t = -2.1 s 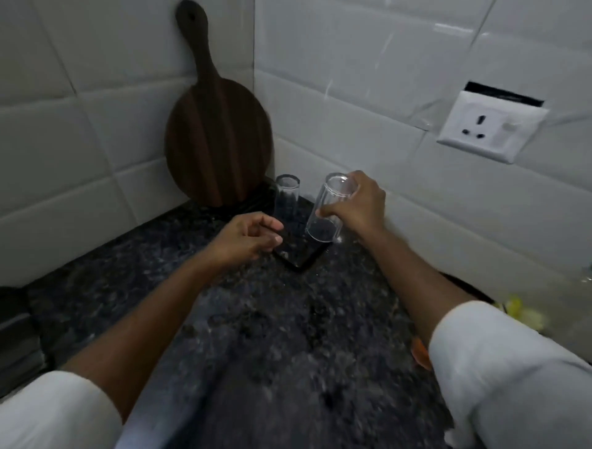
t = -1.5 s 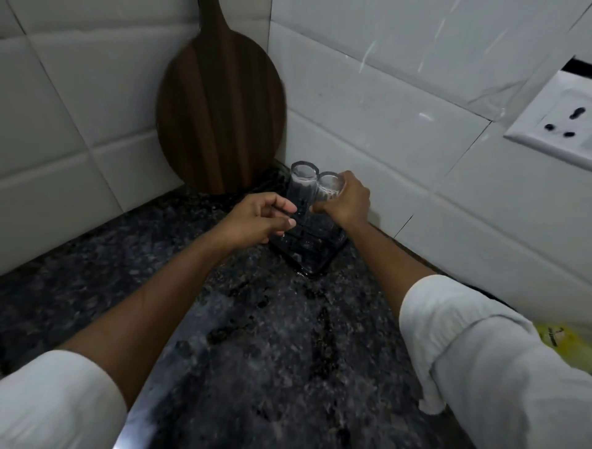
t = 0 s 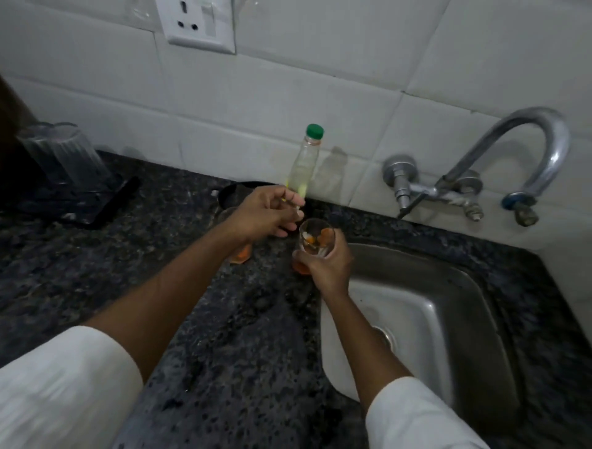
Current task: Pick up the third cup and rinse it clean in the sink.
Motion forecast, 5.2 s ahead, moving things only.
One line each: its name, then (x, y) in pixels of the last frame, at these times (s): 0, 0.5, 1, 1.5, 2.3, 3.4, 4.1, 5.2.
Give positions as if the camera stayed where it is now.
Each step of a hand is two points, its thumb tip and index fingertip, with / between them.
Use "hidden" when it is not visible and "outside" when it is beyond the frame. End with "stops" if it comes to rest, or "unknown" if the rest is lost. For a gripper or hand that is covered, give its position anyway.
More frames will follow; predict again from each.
small clear glass cup: (312, 246) (467, 272) (471, 254) (479, 258) (451, 260) (441, 274) (441, 271) (429, 278)
left hand: (300, 213)/(302, 207) (433, 202)/(398, 215) (409, 190)/(396, 212) (405, 191)/(389, 210) (425, 250)/(441, 267) (439, 250)/(443, 272) (432, 259)/(448, 277) (443, 265)/(428, 271)
right hand: (294, 252)/(317, 238) (443, 273)/(474, 265) (451, 256)/(478, 239) (459, 262)/(485, 247) (472, 275)/(493, 248) (436, 288)/(434, 289) (439, 265)/(428, 273) (449, 279)/(441, 274)

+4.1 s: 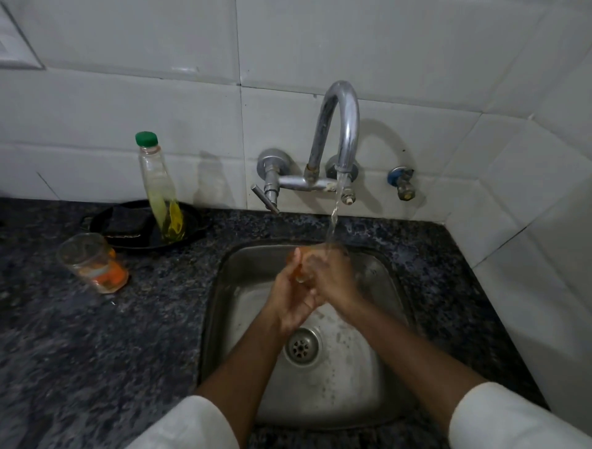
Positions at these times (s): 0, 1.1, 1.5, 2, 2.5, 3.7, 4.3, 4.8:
small clear glass cup: (315, 262) (307, 270) (311, 284) (303, 265) (313, 272) (317, 256) (315, 255) (305, 248)
left hand: (306, 250)/(327, 265) (318, 255)/(314, 263) (310, 257)/(319, 275) (299, 254)/(318, 264) (308, 250)/(323, 272) (307, 237)/(321, 252) (303, 233)/(317, 250) (320, 250)/(309, 245)
right hand: (308, 256)/(303, 266) (322, 269)/(315, 265) (315, 295)/(315, 293) (305, 268)/(299, 275) (307, 283)/(306, 286) (309, 269)/(306, 268) (307, 269)/(305, 267) (322, 258)/(311, 258)

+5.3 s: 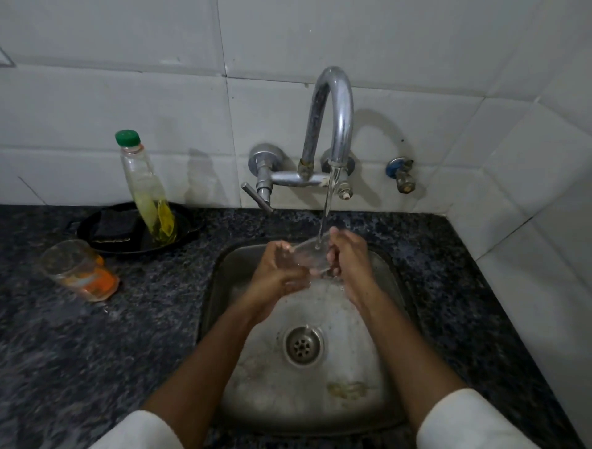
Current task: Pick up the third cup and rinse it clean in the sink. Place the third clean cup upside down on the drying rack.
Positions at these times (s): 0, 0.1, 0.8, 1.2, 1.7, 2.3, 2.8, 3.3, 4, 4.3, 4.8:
small clear glass cup: (310, 256) (314, 259) (318, 249) (319, 249) (317, 258) (291, 256) (210, 263) (189, 271) (83, 366) outside outside
metal tap lever handle: (258, 198) (258, 198) (258, 198) (258, 198) (258, 198) (258, 198) (250, 194) (244, 203) stops
left hand: (315, 269)/(302, 250) (307, 269)/(322, 266) (341, 271)/(321, 251) (341, 280)/(323, 253) (335, 285)/(328, 258) (302, 280)/(284, 240) (240, 281)/(228, 240) (243, 273)/(226, 232) (84, 339)/(96, 314) outside outside
right hand: (331, 230)/(327, 242) (322, 225)/(319, 239) (323, 231)/(325, 250) (323, 224)/(326, 244) (323, 226)/(329, 248) (315, 255)/(308, 256) (248, 188)/(267, 202) (214, 294)/(230, 256) (136, 344)/(154, 294) outside outside

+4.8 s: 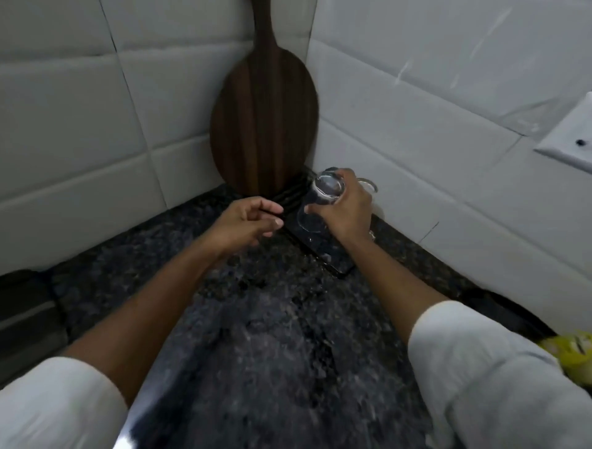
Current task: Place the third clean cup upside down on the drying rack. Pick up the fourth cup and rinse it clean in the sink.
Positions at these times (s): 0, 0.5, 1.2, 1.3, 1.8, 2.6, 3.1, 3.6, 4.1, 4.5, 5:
small clear glass cup: (320, 202) (308, 200) (373, 245) (373, 245) (373, 245) hidden hidden hidden hidden hidden hidden
small clear glass cup: (504, 378) (504, 378) (504, 378) (504, 378) (507, 376) outside outside outside outside outside outside
left hand: (282, 221)/(283, 213) (285, 211)/(286, 204) (552, 379)/(549, 359) outside (537, 372)/(530, 356) outside outside outside outside outside outside
right hand: (302, 209)/(331, 177) (296, 212)/(320, 180) (567, 376)/(573, 363) outside (490, 382)/(518, 361) outside outside outside outside outside outside

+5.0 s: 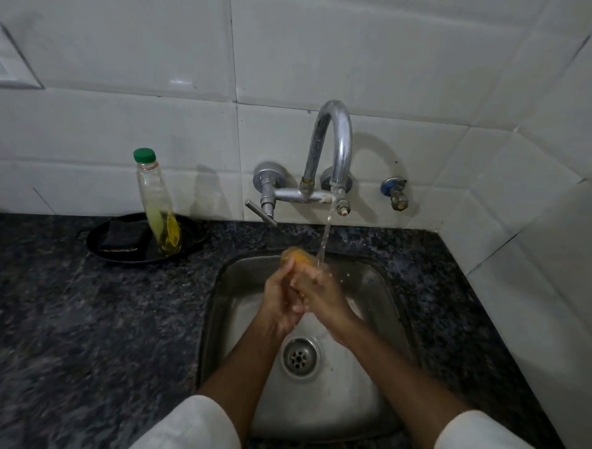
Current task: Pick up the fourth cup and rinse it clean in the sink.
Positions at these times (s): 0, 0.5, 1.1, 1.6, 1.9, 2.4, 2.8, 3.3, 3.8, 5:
small clear glass cup: (301, 264) (306, 270) (310, 262) (307, 268) (320, 266) (307, 264) (305, 255) (307, 272) (304, 257) (313, 274)
left hand: (300, 264)/(316, 274) (299, 257)/(313, 271) (301, 242)/(321, 261) (324, 264)/(312, 257) (336, 287)/(322, 245) (302, 259)/(319, 263) (307, 249)/(322, 260) (302, 246)/(310, 265) (294, 244)/(309, 255) (307, 252)/(312, 269)
right hand: (295, 275)/(292, 272) (296, 282)/(294, 282) (300, 273)/(298, 272) (320, 271)/(312, 265) (325, 278)/(315, 275) (308, 257)/(298, 259) (303, 261)/(293, 257) (302, 284)/(300, 285) (293, 265)/(288, 269) (301, 291)/(297, 288)

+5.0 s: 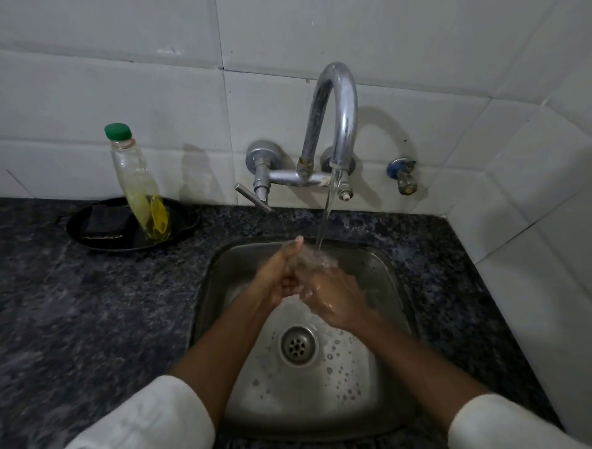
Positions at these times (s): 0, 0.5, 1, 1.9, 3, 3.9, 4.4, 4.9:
small clear glass cup: (311, 264) (297, 253) (308, 268) (313, 256) (313, 263) (252, 257) (222, 250) (274, 284)
left hand: (305, 240)/(310, 258) (318, 255)/(293, 235) (317, 279)/(329, 272) (327, 290)/(330, 277) (323, 302)/(329, 274) (265, 275)/(242, 242) (236, 266)/(215, 232) (256, 260)/(263, 248)
right hand: (298, 282)/(294, 279) (322, 259)/(309, 261) (305, 222)/(313, 248) (316, 235)/(320, 258) (309, 241)/(314, 261) (286, 220)/(279, 228) (253, 200)/(254, 216) (255, 299)/(273, 263)

